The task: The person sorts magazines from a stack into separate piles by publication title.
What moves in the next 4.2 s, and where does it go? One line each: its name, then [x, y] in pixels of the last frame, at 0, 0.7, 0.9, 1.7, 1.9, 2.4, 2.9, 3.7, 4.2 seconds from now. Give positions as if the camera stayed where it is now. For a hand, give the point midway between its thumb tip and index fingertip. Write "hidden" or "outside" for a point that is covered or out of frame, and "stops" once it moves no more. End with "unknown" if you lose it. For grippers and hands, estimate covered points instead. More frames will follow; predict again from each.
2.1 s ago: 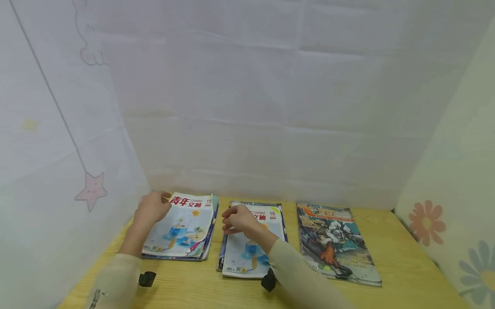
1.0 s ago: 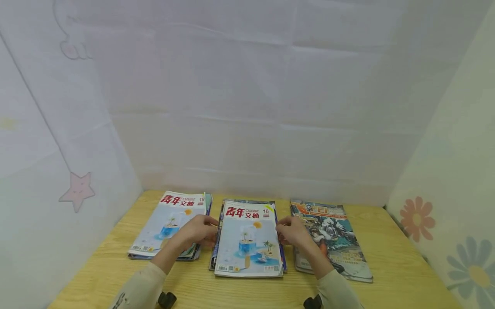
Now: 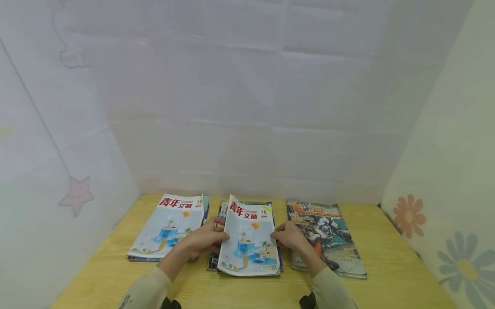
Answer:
white and light blue magazine with popsicle cover: [249, 239] [242, 223] [236, 215] [190, 210] [178, 214] [168, 223] stops
left hand: [221, 229] [213, 215] [206, 211] [157, 207] [147, 210] [136, 220] [135, 220] [163, 211] [194, 221]
right hand: [265, 236] [260, 225] [255, 216] [215, 209] [203, 214] [191, 221] [192, 223] [221, 226] [253, 222]

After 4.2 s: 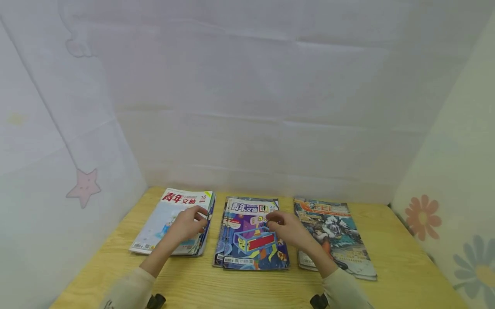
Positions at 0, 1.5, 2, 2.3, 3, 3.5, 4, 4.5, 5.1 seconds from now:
purple illustrated magazine: [254, 234] [257, 234] [258, 233] [256, 231] [253, 215] [249, 211] [227, 211] [205, 209] [182, 213]
left hand: [201, 217] [224, 221] [230, 218] [227, 218] [221, 207] [215, 202] [195, 202] [172, 198] [154, 204]
right hand: [260, 220] [276, 233] [276, 232] [277, 231] [276, 214] [271, 209] [251, 206] [229, 207] [206, 212]

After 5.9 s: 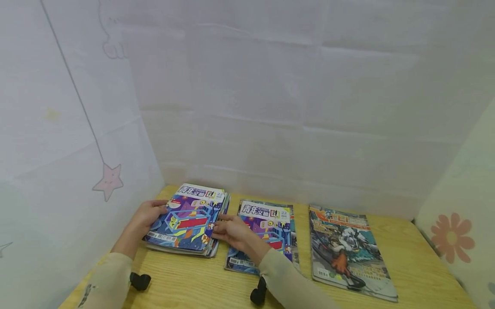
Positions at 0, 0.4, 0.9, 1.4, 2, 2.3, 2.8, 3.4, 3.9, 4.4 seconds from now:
purple illustrated magazine: [262, 237] [262, 237] [262, 237] [262, 237] [262, 237] [261, 237] [264, 237] [264, 231] [260, 211] [242, 204]
left hand: [161, 206] [161, 203] [172, 199] [211, 210] [226, 229] [227, 230] [232, 228] [231, 225] [224, 210] [206, 206]
right hand: [210, 222] [212, 224] [234, 214] [265, 222] [281, 232] [281, 236] [283, 235] [284, 234] [285, 218] [264, 211]

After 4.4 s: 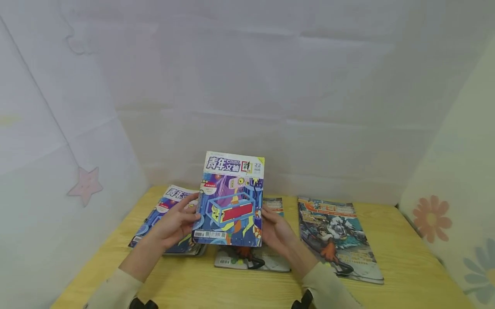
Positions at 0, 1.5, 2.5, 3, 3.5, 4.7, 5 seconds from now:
purple illustrated magazine: [230, 200] [177, 216] [177, 222] stops
comic magazine with orange title: [252, 255] [252, 255] [252, 255] [252, 255] [252, 255] [256, 231] [256, 230]
left hand: [194, 204] [143, 213] [150, 202] [187, 211] [209, 220] [223, 226] [224, 228]
right hand: [253, 206] [195, 217] [205, 215] [237, 217] [267, 221] [284, 225] [283, 225]

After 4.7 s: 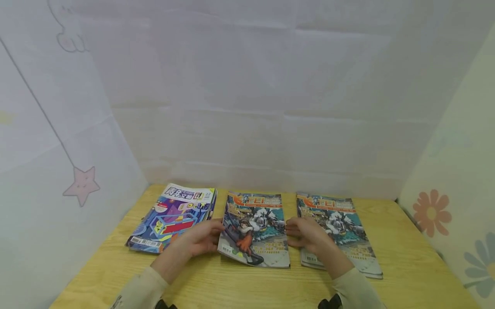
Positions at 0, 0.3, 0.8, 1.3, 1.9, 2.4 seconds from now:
comic magazine with orange title: [254, 228] [254, 227] [255, 210] [272, 206] [325, 216] [337, 229]
left hand: [221, 224] [222, 226] [219, 217] [233, 215] [284, 223] [297, 230]
right hand: [282, 222] [281, 221] [286, 215] [305, 215] [355, 224] [365, 234]

